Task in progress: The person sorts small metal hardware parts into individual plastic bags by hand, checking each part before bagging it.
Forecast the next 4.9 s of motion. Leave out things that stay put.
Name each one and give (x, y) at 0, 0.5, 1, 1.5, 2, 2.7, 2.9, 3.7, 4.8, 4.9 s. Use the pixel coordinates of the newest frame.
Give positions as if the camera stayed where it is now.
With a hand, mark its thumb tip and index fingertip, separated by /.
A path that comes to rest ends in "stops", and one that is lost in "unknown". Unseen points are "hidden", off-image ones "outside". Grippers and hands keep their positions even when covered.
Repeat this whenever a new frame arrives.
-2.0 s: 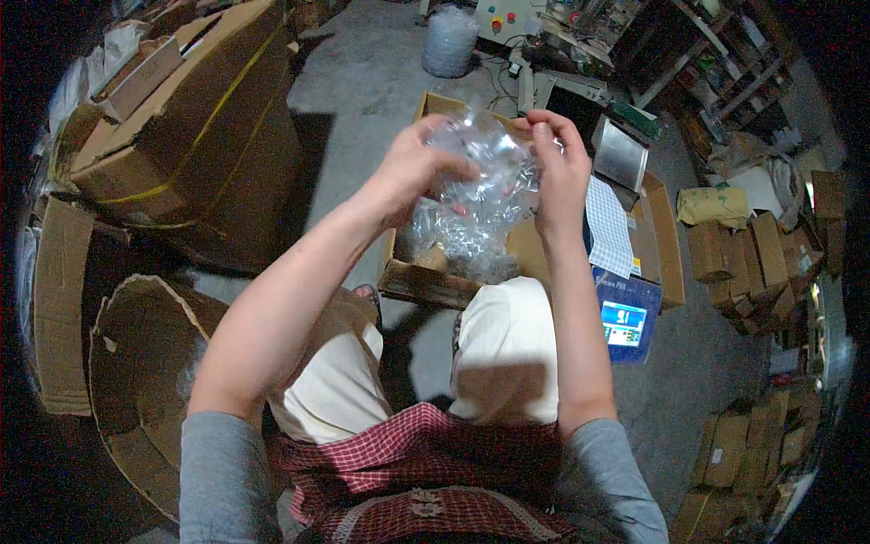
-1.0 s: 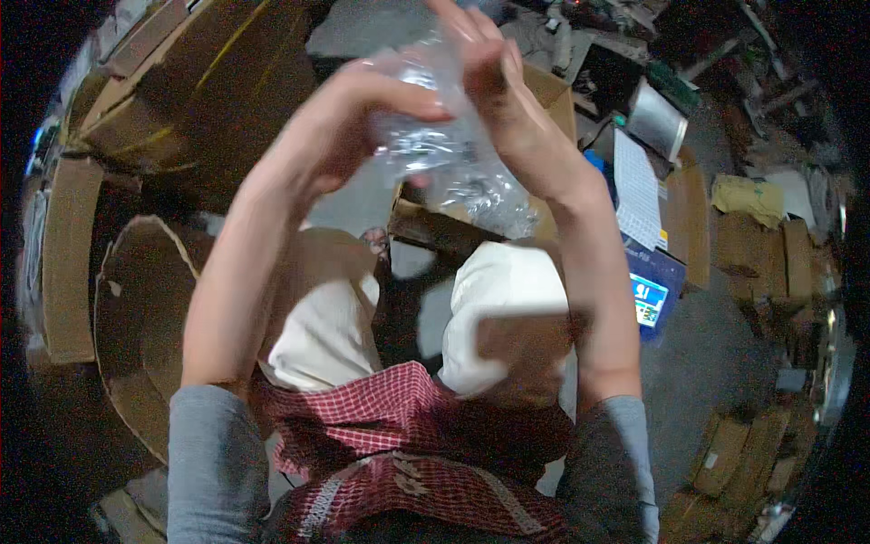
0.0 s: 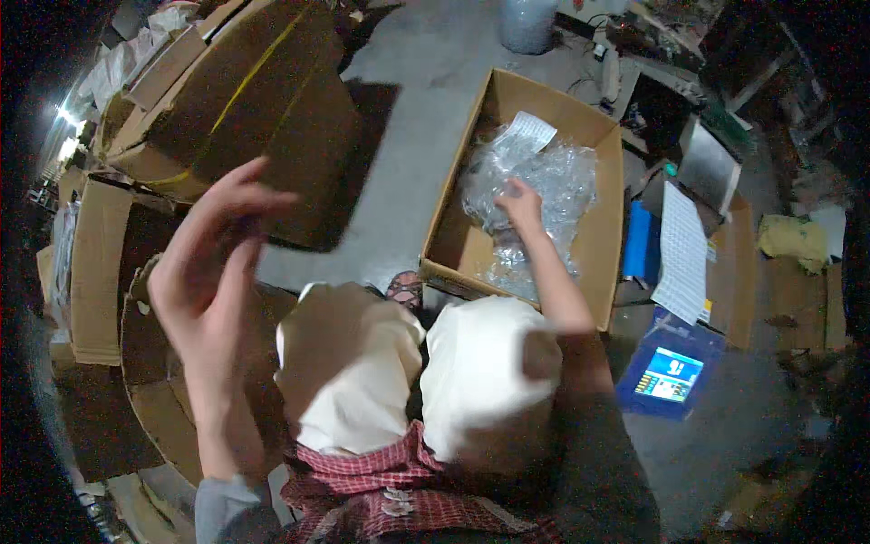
bunch of clear plastic bags of screws: (506, 190) (603, 126) (606, 126) (612, 116) (608, 125) (656, 157) (656, 159) (672, 154) (595, 132) (585, 153)
left hand: (254, 236)/(272, 198) (535, 82)/(531, 87) (498, 79)/(510, 83) (448, 64)/(466, 64) (435, 38)/(455, 37) (549, 77)/(547, 70) (504, 53)/(508, 63) (557, 103)/(564, 110) (161, 330)/(138, 299) (198, 259)/(195, 212)
right hand: (499, 201)/(504, 182) (631, 155)/(638, 122) (641, 140)/(640, 129) (650, 144)/(641, 123) (645, 151)/(638, 130) (677, 184)/(654, 140) (688, 181)/(666, 145) (706, 193)/(679, 136) (610, 180)/(599, 121) (597, 199)/(586, 124)

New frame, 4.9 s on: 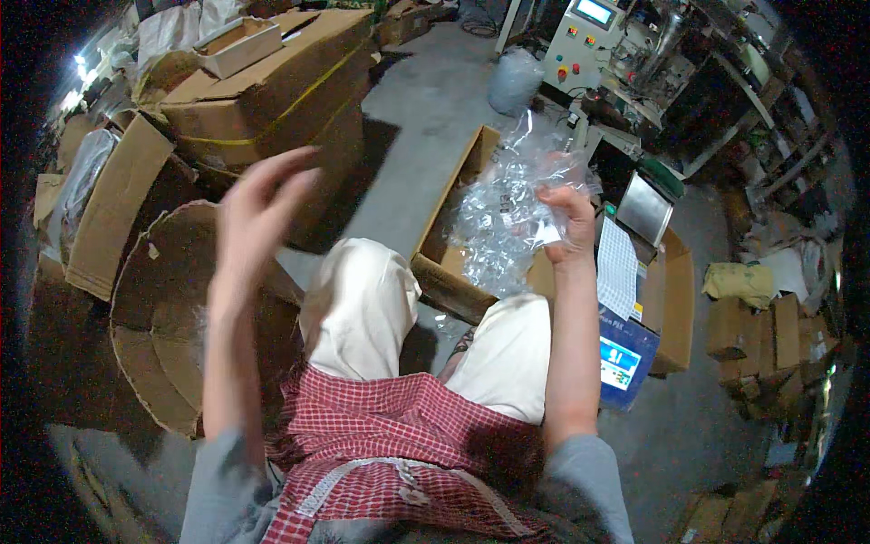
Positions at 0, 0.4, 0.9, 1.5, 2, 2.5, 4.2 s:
bunch of clear plastic bags of screws: (541, 177) (537, 181) (544, 184) (530, 179) (517, 170) (501, 174) (500, 190)
left hand: (301, 185)/(297, 158) (523, 102)/(542, 102) (522, 163)/(513, 172) (529, 168)/(521, 155) (500, 126)/(501, 136) (484, 136)/(491, 139) (182, 222)/(184, 215)
right hand: (545, 196)/(543, 159) (550, 192)/(552, 170) (564, 177)/(565, 165) (528, 179)/(538, 157) (533, 186)/(541, 159) (520, 185)/(524, 158) (530, 193)/(511, 139)

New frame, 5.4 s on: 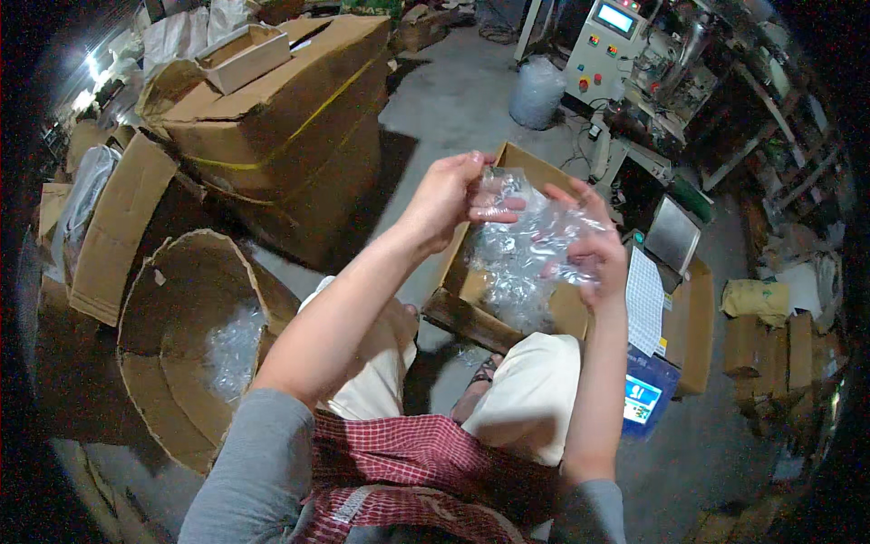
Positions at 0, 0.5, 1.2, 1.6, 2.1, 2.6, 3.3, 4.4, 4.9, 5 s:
bunch of clear plastic bags of screws: (544, 228) (559, 233) (574, 264) (530, 238) (519, 233) (526, 222) (214, 310) hidden hidden hidden
left hand: (485, 156)/(501, 162) (504, 161)/(524, 167) (482, 169)/(500, 148) (516, 185)/(509, 188) (525, 211)/(525, 198) (521, 195)/(534, 190) (218, 318)/(192, 279) (265, 334)/(265, 315) (461, 261)/(434, 249) (464, 229)/(437, 232)
right hand: (580, 251)/(578, 181) (573, 232)/(576, 208) (578, 235)/(554, 230) (537, 252)/(523, 221) (533, 246)/(549, 182) (550, 225)/(580, 164) (461, 318)/(455, 316) (514, 290)/(519, 284) (474, 253)/(473, 232) (482, 244)/(479, 220)

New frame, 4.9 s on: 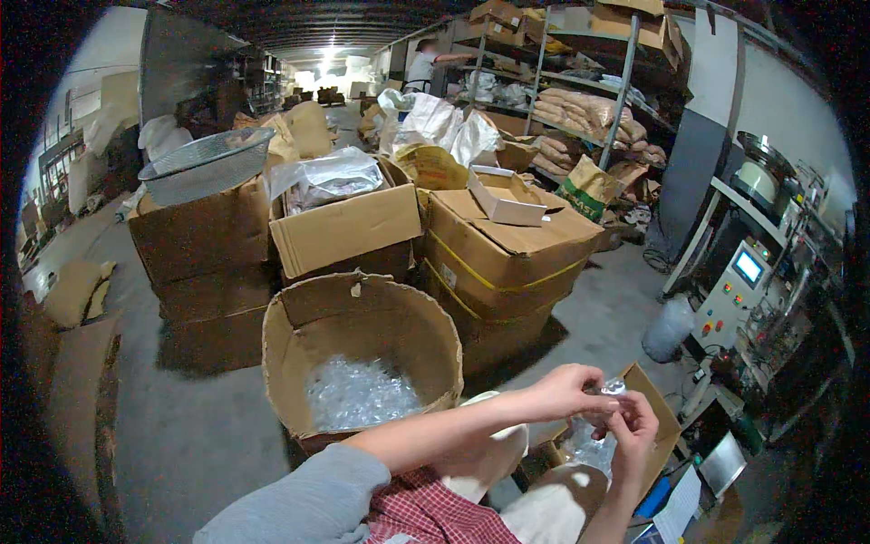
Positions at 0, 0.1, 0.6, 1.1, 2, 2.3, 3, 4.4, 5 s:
bunch of clear plastic bags of screws: (609, 394) (607, 393) (631, 379) (603, 385) (662, 409) (663, 408) (682, 418) (644, 410) (650, 392)
left hand: (612, 407)/(595, 399) (618, 393)/(599, 391) (643, 382)/(650, 374) (622, 388)/(626, 385) (663, 383)/(662, 416) (659, 371)/(663, 407) (640, 415)/(649, 413) (659, 398)/(660, 405) (647, 397)/(659, 392)
right hand: (616, 408)/(618, 398) (619, 407)/(622, 394) (594, 458)/(626, 439) (570, 468)/(570, 466) (676, 397)/(689, 390) (688, 392)/(704, 385) (690, 413)/(701, 403) (651, 417)/(653, 409) (697, 419)/(699, 402)

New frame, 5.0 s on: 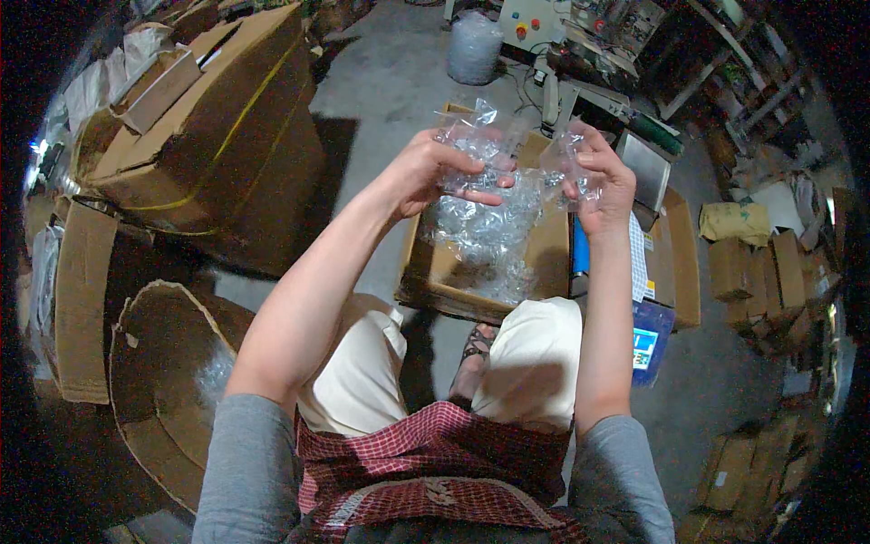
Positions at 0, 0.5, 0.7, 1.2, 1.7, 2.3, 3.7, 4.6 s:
bunch of clear plastic bags of screws: (483, 150) (486, 143) (488, 146) (507, 157) (495, 164) (500, 161) hidden hidden
bunch of clear plastic bags of screws: hidden hidden hidden hidden hidden hidden (487, 206) (554, 138)
left hand: (481, 164)/(498, 140) (492, 164)/(494, 142) (493, 168)/(496, 144) (506, 164)/(511, 153) (512, 170)/(516, 159) (502, 158)/(521, 154) (231, 313)/(240, 277) (512, 117)/(502, 123)
right hand: (589, 157)/(574, 126) (596, 154)/(582, 127) (594, 151)/(580, 128) (555, 137)/(548, 128) (530, 135)/(517, 132) (581, 174)/(575, 88) (479, 233)/(479, 210) (584, 141)/(594, 119)

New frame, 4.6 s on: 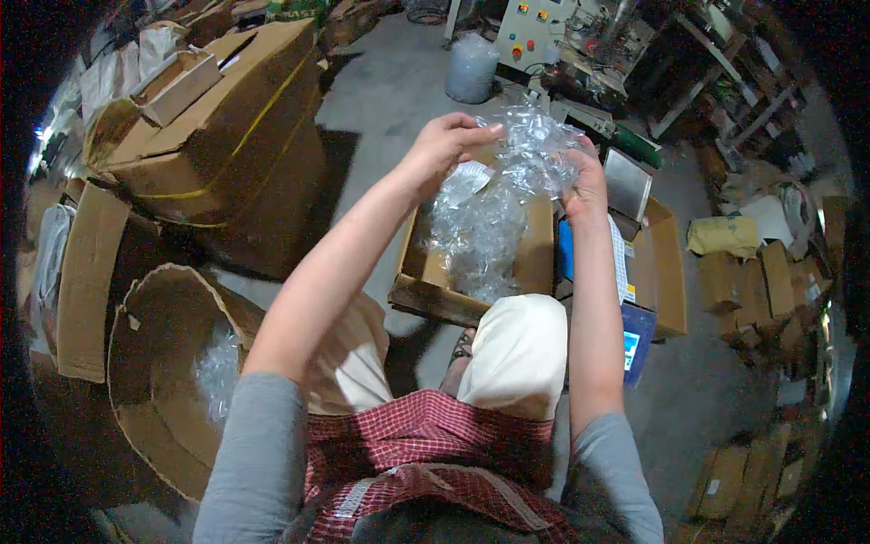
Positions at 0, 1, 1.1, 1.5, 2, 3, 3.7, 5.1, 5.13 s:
bunch of clear plastic bags of screws: (536, 150) (567, 156) (565, 157) (541, 161) (546, 152) (506, 134) (531, 150) (514, 141) (508, 139)
left hand: (496, 130)/(489, 135) (469, 162)/(468, 156) (485, 168)/(481, 156) (503, 167)/(502, 169) (525, 161)/(513, 171) (457, 113)/(462, 115) (278, 232)/(258, 203) (477, 107)/(480, 111) (467, 102)/(473, 108)
right hand: (563, 152)/(574, 133) (580, 166)/(596, 151) (580, 168)/(595, 154) (563, 166)/(581, 153) (548, 165)/(572, 151) (530, 161)/(546, 144) (542, 163)/(564, 149) (530, 177)/(545, 158) (531, 176)/(545, 158)

